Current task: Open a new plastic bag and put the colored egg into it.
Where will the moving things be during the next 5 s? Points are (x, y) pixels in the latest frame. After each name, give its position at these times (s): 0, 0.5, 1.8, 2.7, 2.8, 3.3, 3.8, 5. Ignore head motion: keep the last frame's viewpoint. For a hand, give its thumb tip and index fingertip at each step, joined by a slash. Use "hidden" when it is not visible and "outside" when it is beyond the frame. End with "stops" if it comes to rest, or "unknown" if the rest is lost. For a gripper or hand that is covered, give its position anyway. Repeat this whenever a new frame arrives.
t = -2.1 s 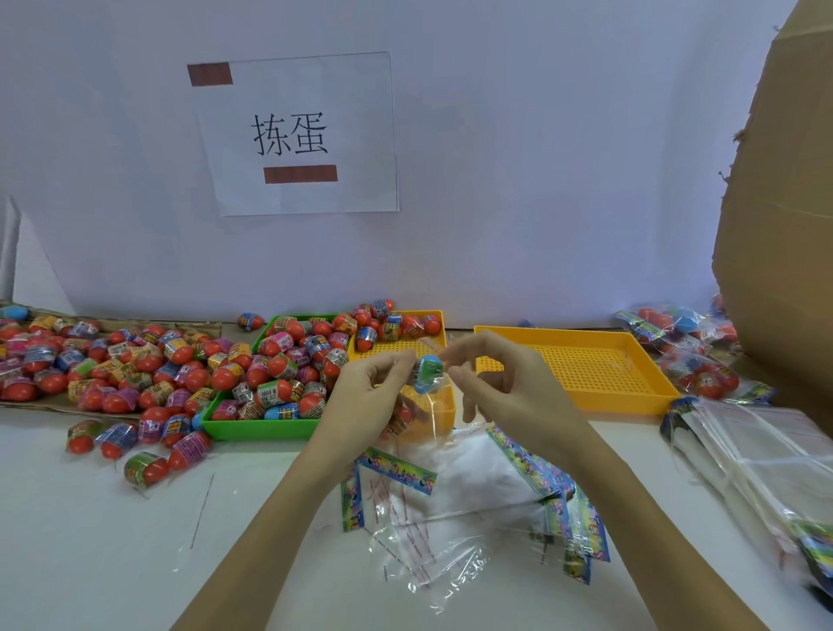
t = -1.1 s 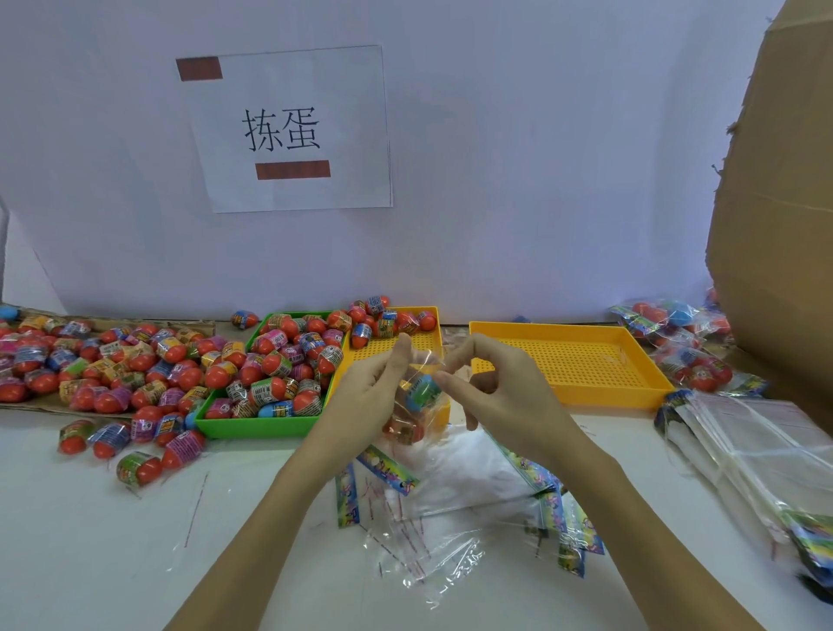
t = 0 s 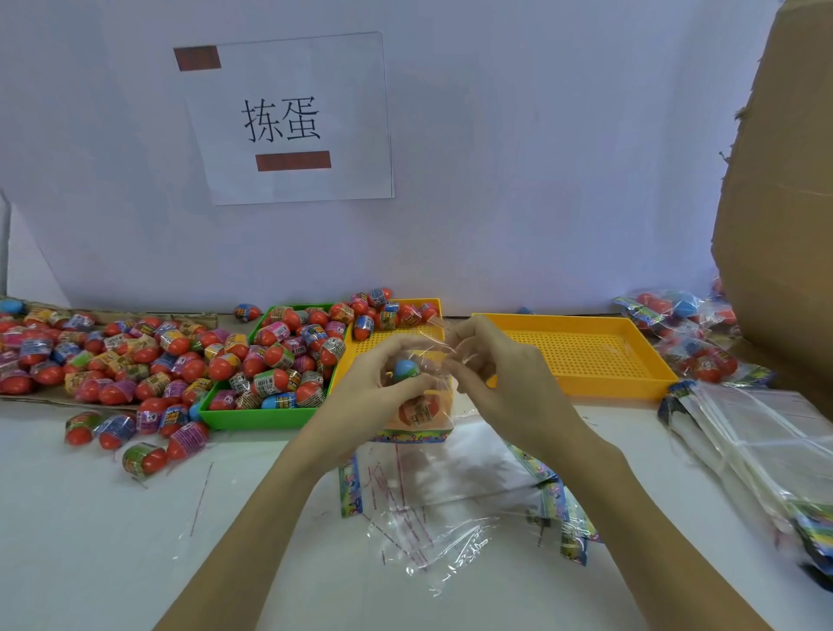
clear plastic bag with colorful header: (419, 388) (391, 358) (430, 345) (426, 359) (423, 358) (428, 363) (424, 371) (436, 373)
blue toy egg: (407, 371) (369, 350) (413, 353) (412, 375) (410, 376) (414, 379) (423, 394) (429, 395)
left hand: (434, 376)/(441, 345) (407, 335)/(389, 318) (432, 353)/(421, 323) (413, 338)/(414, 349) (409, 337)/(407, 360) (354, 335)/(350, 321) (338, 337)/(332, 319) (412, 330)/(406, 318)
right hand: (439, 364)/(449, 344) (400, 379)/(415, 368) (429, 366)/(419, 366) (443, 356)/(433, 364) (438, 360)/(432, 356) (449, 359)/(450, 359) (452, 360)/(453, 357) (445, 359)/(445, 346)

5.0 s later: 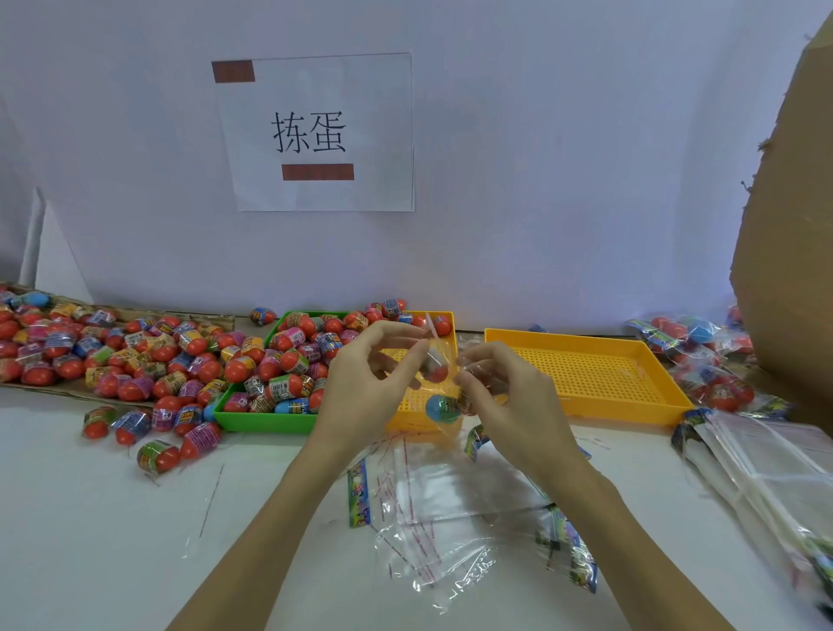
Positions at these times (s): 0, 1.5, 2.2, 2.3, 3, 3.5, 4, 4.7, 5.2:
clear plastic bag with colorful header: (450, 388) (444, 402) (439, 398) (433, 393) (312, 325) (400, 364) (438, 396) (434, 410) (435, 414)
blue toy egg: (442, 409) (432, 397) (418, 420) (416, 423) (396, 409) (383, 398) (421, 431) stops
red toy egg with printed wrapper: (433, 366) (447, 373) (426, 380) (415, 373) (290, 323) (374, 350) (420, 388) (415, 389) (416, 396)
red toy egg with green wrapper: hidden hidden hidden hidden hidden (455, 347) (457, 338) (448, 379) hidden
left hand: (429, 343)/(424, 331) (467, 403)/(462, 350) (461, 386)/(455, 342) (451, 371)/(443, 340) (319, 296)/(279, 280) (415, 351)/(389, 309) (461, 391)/(447, 332) (459, 380)/(457, 345) (455, 384)/(453, 350)
right hand: (460, 374)/(460, 361) (451, 377)/(456, 359) (454, 363)/(454, 359) (477, 343)/(478, 319) (317, 402)/(345, 416) (465, 339)/(464, 331) (468, 350)/(463, 323) (449, 388)/(449, 371) (449, 401)/(443, 386)

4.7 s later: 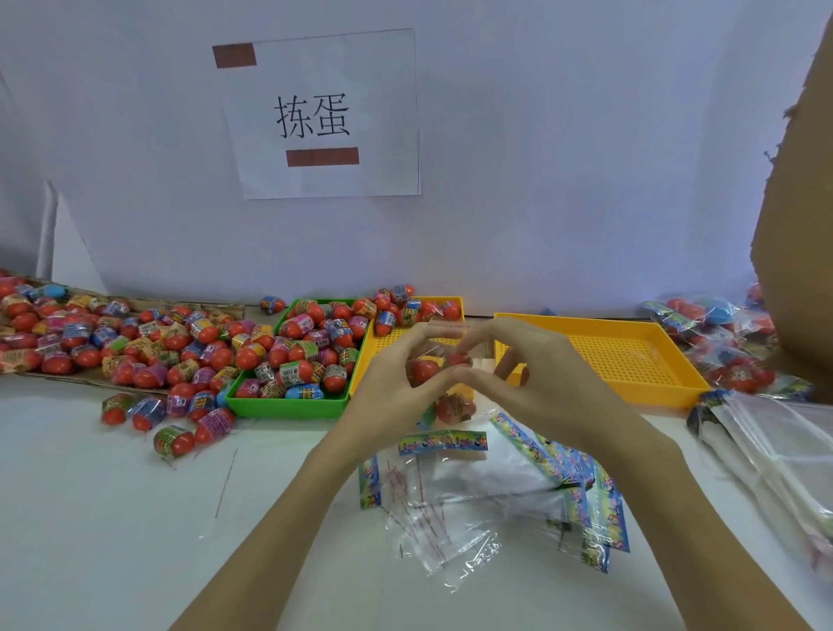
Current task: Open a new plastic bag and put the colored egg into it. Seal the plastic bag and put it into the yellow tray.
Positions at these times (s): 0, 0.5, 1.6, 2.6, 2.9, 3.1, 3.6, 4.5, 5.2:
clear plastic bag with colorful header: (442, 393) (444, 397) (457, 405) (451, 426) (451, 430) (447, 429) (418, 395) (424, 401) (471, 398)
blue toy egg: (426, 416) (427, 418) (438, 417) (430, 430) (431, 432) (430, 435) (399, 410) (403, 414) (452, 413)
red toy egg with printed wrapper: (423, 372) (425, 379) (445, 387) (449, 403) (451, 403) (445, 403) (405, 379) (410, 382) (454, 379)
red toy egg with green wrapper: (457, 362) hidden (475, 397) (473, 418) (475, 423) (470, 420) (434, 392) (440, 396) (486, 386)
left hand: (468, 363)/(465, 327) (464, 367)/(462, 333) (437, 339)/(465, 346) (454, 357)/(471, 352) (455, 360)/(469, 352) (442, 359)/(459, 362) (390, 333)/(406, 331) (405, 331)/(415, 328) (441, 361)/(443, 349)
right hand: (458, 371)/(457, 354) (458, 384)/(452, 370) (494, 348)/(479, 343) (473, 347)/(472, 344) (473, 347)/(476, 352) (503, 331)/(508, 339) (570, 319)/(569, 324) (482, 350)/(468, 341) (493, 345)/(491, 350)

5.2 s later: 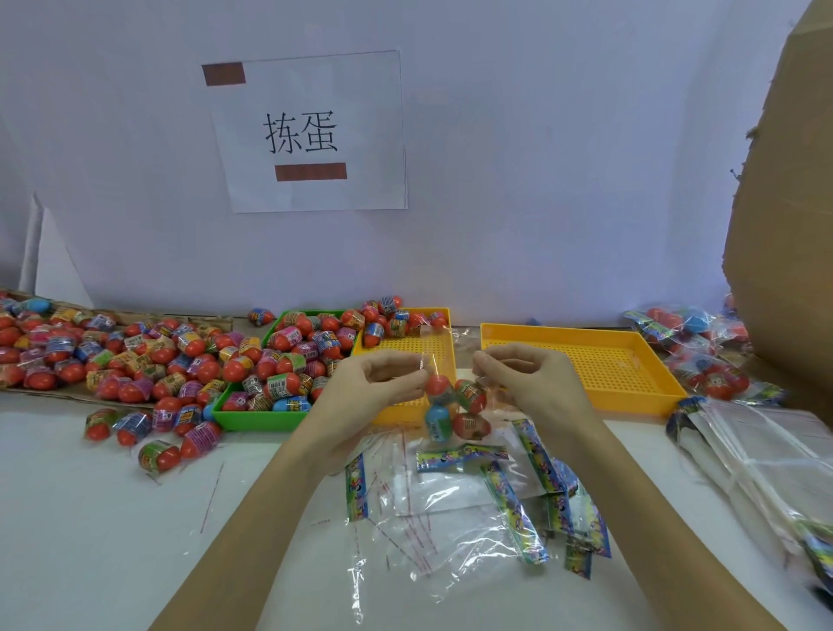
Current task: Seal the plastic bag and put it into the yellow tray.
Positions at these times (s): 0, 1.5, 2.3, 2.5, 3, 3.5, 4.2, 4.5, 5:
clear plastic bag with colorful header: (457, 407) (458, 400) (457, 402) (456, 397) (446, 388) (445, 381) (443, 374) (443, 385) (444, 417)
blue toy egg: (439, 423) (437, 410) (437, 414) (436, 409) (425, 400) (425, 393) (425, 381) (424, 385) (430, 409)
red toy egg with printed wrapper: (440, 389) (441, 380) (439, 382) (436, 376) (426, 368) (429, 359) (436, 349) (443, 358) (464, 388)
red toy egg with green wrapper: (471, 396) (471, 386) (469, 387) (468, 381) (458, 374) (461, 368) (462, 364) (464, 380) (470, 421)
left hand: (427, 372)/(429, 360) (403, 362)/(417, 344) (411, 353)/(418, 352) (420, 362)/(417, 349) (409, 350)/(403, 324) (413, 353)/(422, 351) (420, 356)/(419, 328) (427, 362)/(423, 340) (446, 378)/(443, 362)
right hand: (477, 355)/(476, 360) (498, 354)/(485, 354) (513, 360)/(484, 361) (483, 357)/(478, 353) (473, 351)/(473, 331) (480, 344)/(469, 346) (491, 341)/(475, 345) (497, 324)/(467, 345) (467, 351)/(460, 366)

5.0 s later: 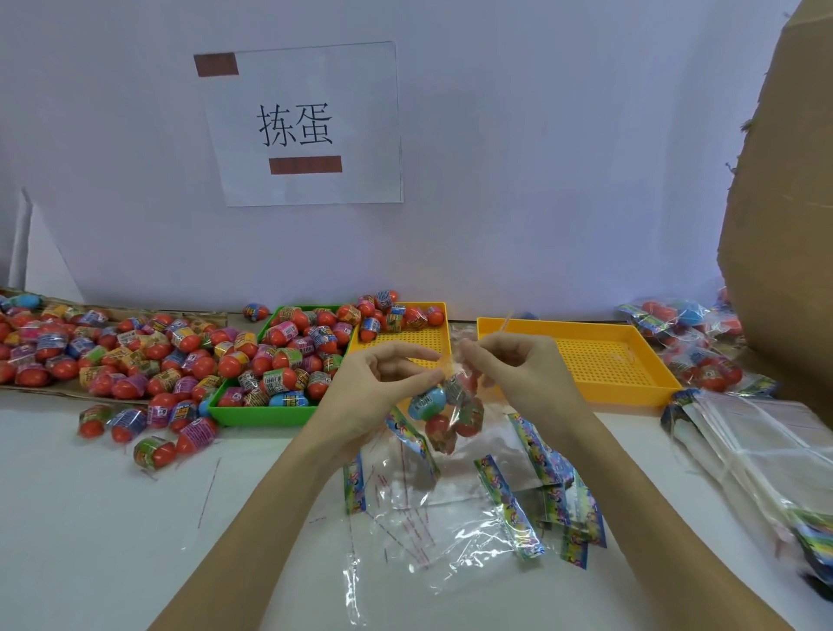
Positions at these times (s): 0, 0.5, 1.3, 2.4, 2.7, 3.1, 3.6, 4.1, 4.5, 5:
clear plastic bag with colorful header: (441, 411) (425, 397) (418, 387) (437, 376) (440, 379) (430, 354) (455, 389) (430, 375) (462, 353) (465, 357)
blue toy egg: (427, 403) (409, 388) (403, 390) (416, 385) (422, 389) (412, 367) (469, 406) (441, 395) (442, 349) (450, 347)
red toy egg with printed wrapper: (461, 383) (444, 374) (417, 361) (420, 355) (422, 356) (408, 328) hidden hidden hidden hidden
red toy egg with green wrapper: (467, 415) (451, 397) (443, 375) (451, 362) (454, 360) (439, 331) hidden hidden hidden hidden
left hand: (443, 373)/(440, 356) (424, 355)/(424, 344) (399, 332)/(403, 331) (395, 329)/(400, 332) (401, 339)/(398, 337) (380, 329)/(380, 327) (402, 327)/(413, 333) (395, 331)/(395, 323) (492, 408)/(504, 395) (426, 356)/(429, 357)
right hand: (464, 345)/(457, 360) (457, 351)/(446, 360) (463, 353)/(459, 357) (464, 347)/(462, 359) (467, 344)/(461, 351) (486, 329)/(467, 339) (476, 347)/(464, 348) (486, 332)/(477, 349) (474, 332)/(456, 355) (489, 328)/(474, 333)

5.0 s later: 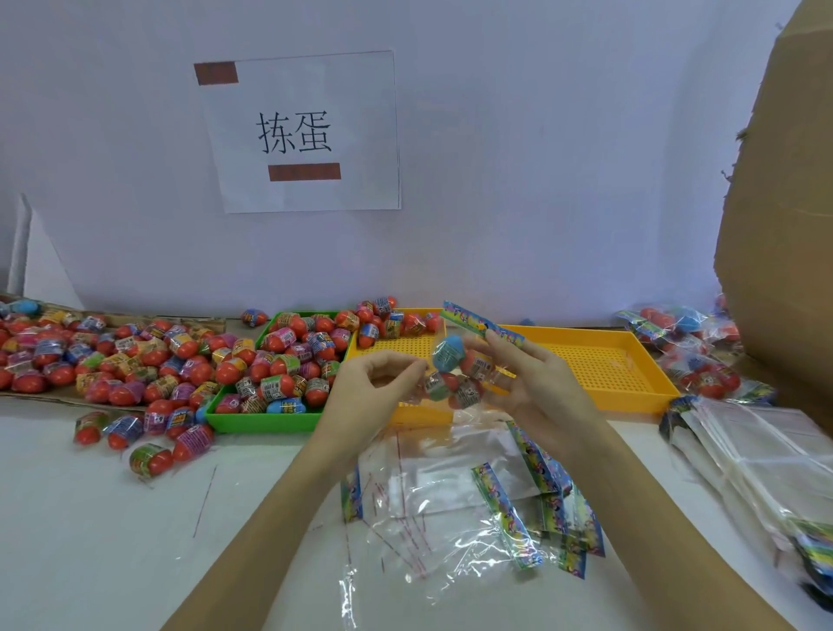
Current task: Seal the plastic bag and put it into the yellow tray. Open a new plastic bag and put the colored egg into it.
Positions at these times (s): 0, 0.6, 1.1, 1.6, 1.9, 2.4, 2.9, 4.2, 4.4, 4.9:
clear plastic bag with colorful header: (462, 364) (454, 358) (652, 325) (665, 338) stops
blue toy egg: (448, 354) (433, 343) (663, 335) hidden hidden hidden hidden hidden hidden hidden
empty clear plastic bag with colorful header: (437, 541) (437, 541) (437, 541) (451, 514) (452, 481) (439, 497) (466, 478) (449, 411) (467, 372) (436, 375)
left hand: (423, 363)/(427, 363) (404, 357)/(407, 354) (445, 383)/(446, 383) (487, 477)/(497, 436) (467, 425)/(470, 424) (448, 378)/(443, 351) (460, 402)/(479, 377) (451, 381)/(444, 364) (439, 390)/(432, 364) (409, 348)/(402, 366)
right hand: (486, 334)/(472, 340) (470, 348)/(465, 371) (611, 327)/(605, 326) (539, 320)/(509, 338) (511, 344)/(505, 333) (489, 356)/(473, 338) (460, 394)/(428, 384) (469, 379)/(482, 390) (504, 340)/(503, 353) (430, 365)/(434, 330)

